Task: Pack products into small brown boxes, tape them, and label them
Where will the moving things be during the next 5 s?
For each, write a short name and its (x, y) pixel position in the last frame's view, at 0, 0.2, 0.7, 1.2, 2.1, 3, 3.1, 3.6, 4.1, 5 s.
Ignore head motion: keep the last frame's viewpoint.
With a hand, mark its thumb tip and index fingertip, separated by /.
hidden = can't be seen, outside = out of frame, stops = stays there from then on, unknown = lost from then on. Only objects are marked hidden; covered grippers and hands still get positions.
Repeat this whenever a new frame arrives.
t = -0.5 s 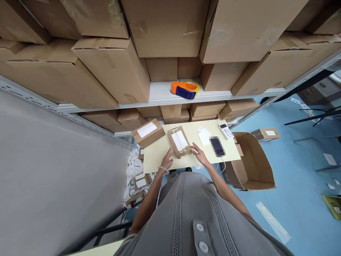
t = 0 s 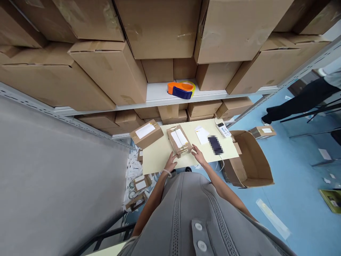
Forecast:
small brown cardboard box with overlapping white labels: (179, 140) (179, 140) (182, 148) (181, 147) (182, 148) (189, 147) (191, 148) (181, 148) (178, 144) (177, 144)
right hand: (191, 152)/(191, 144) (193, 146)/(192, 138) (193, 146)/(193, 139) (191, 144)/(190, 137) (192, 149)/(189, 146) (205, 146)/(202, 146) (207, 147)/(204, 147) (197, 143)/(193, 146) (194, 142)/(191, 142) (206, 144)/(203, 144)

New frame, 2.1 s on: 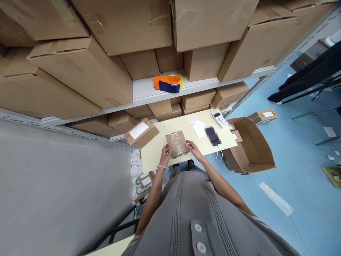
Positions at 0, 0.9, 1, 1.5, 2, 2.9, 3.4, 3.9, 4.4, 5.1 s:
small brown cardboard box with overlapping white labels: (177, 144) (185, 142) (188, 142) (178, 143) (173, 140) stops
left hand: (172, 148)/(169, 144) (185, 147)/(182, 142) (180, 149)/(176, 144) (170, 155)/(168, 151) (168, 144)/(163, 138) (197, 132)/(196, 124) (199, 129)/(197, 123) (197, 126)/(198, 127) (190, 129)/(192, 131) (186, 131)/(184, 133)
right hand: (186, 144)/(184, 142) (201, 139)/(198, 140) (203, 140)/(201, 140) (193, 137)/(189, 140) (190, 137)/(187, 136) (203, 137)/(200, 137) (206, 138)/(203, 138) (208, 136)/(206, 137) (207, 129)/(203, 131) (209, 132)/(207, 135)

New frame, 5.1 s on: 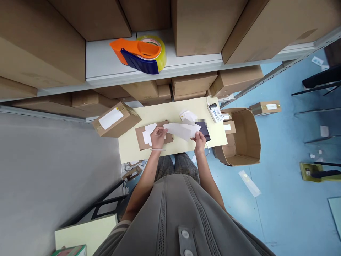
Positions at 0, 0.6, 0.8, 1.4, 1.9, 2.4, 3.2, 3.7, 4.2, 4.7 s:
white label backing sheet: (189, 131) (193, 126) (191, 124) (188, 119) (188, 123) stops
white adhesive label: (173, 129) (152, 132) (138, 135) (112, 143) (119, 147) (140, 140) (151, 139) (153, 138) stops
left hand: (167, 129)/(164, 132) (137, 131)/(138, 133) (121, 136)/(121, 138) (100, 146)/(102, 146) (110, 148)/(115, 148) (135, 138)/(137, 139) (145, 137)/(147, 138) (145, 137)/(147, 137) (146, 138)/(141, 136) (148, 143)/(140, 135)
right hand: (197, 131)/(195, 133) (200, 129)/(198, 130) (198, 128)/(197, 129) (185, 129)/(185, 130) (167, 128)/(165, 127) (150, 134)/(158, 136) (162, 132)/(164, 135) (163, 131)/(166, 132) (164, 133)/(169, 132) (162, 138)/(169, 130)

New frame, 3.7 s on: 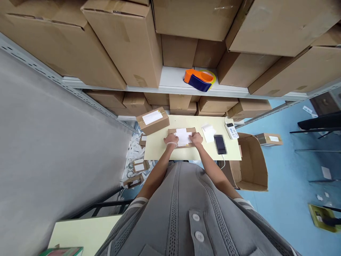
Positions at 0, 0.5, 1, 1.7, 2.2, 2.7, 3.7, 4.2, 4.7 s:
small brown cardboard box with overlapping white labels: (182, 138) (182, 138) (182, 138) (182, 138) (182, 138) (182, 138) (151, 115) stops
white adhesive label: (183, 139) (183, 138) (183, 137) (183, 137) (183, 137) (183, 138) (149, 113) (148, 114) (151, 117)
left hand: (176, 138)/(176, 138) (175, 139)/(170, 137) (177, 143)/(169, 136) (176, 133)/(170, 137) (177, 133)/(169, 134) (173, 140)/(168, 136) (135, 119)/(132, 117) (134, 122)/(130, 120) (143, 175)/(142, 171)
right hand: (190, 136)/(191, 137) (191, 138)/(195, 138) (188, 142)/(194, 136) (190, 134)/(194, 137) (190, 134)/(194, 136) (195, 141)/(195, 139) (162, 110)/(164, 112) (164, 113)/(167, 109) (188, 153)/(187, 148)

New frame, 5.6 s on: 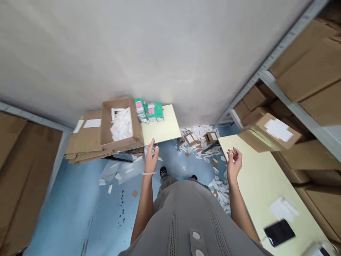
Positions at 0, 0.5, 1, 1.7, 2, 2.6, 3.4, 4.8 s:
green and white product carton: (140, 107) (140, 107) (140, 107) (139, 104) (144, 107) (166, 136) (262, 187) (266, 189)
left hand: (158, 148)/(155, 139) (116, 141)/(116, 135) (115, 127)/(119, 126) (102, 126)/(109, 130) (104, 129)/(109, 132) (159, 141)/(161, 132) (254, 198)/(250, 183) (270, 194)/(266, 183)
right hand: (232, 153)/(234, 149) (147, 138)/(152, 131) (144, 119)/(149, 113) (137, 112)/(141, 102) (142, 111)/(148, 103) (157, 147)/(174, 134) (259, 190)/(269, 190) (272, 190)/(261, 190)

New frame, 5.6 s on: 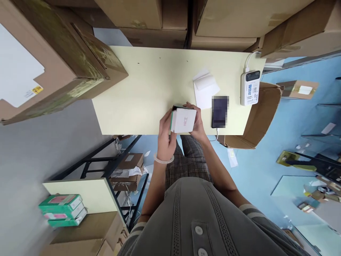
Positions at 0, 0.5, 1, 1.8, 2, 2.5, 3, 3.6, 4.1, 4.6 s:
green and white product carton: (183, 119) (186, 114) (190, 122) (187, 127) (185, 129) (167, 130) (164, 131) (166, 135) (165, 129) (108, 122)
pink bottle with silver cap: hidden (187, 120) (187, 119) (187, 128) (183, 128) (163, 129) (162, 131) (163, 134) (138, 179) outside
left hand: (178, 132)/(173, 111) (193, 126)/(183, 110) (191, 121)/(182, 111) (185, 130)/(186, 121) (184, 133)/(183, 123) (169, 134)/(162, 123) (163, 131)/(158, 123) (165, 139)/(166, 129) (143, 179)/(117, 175) unknown
right hand: (179, 130)/(185, 106) (189, 118)/(190, 107) (189, 140)/(204, 120) (191, 141)/(189, 121) (186, 140)/(185, 121) (168, 141)/(166, 122) (168, 140)/(160, 127) (168, 144)/(163, 128) (168, 140)/(167, 122) (131, 138)/(103, 115)

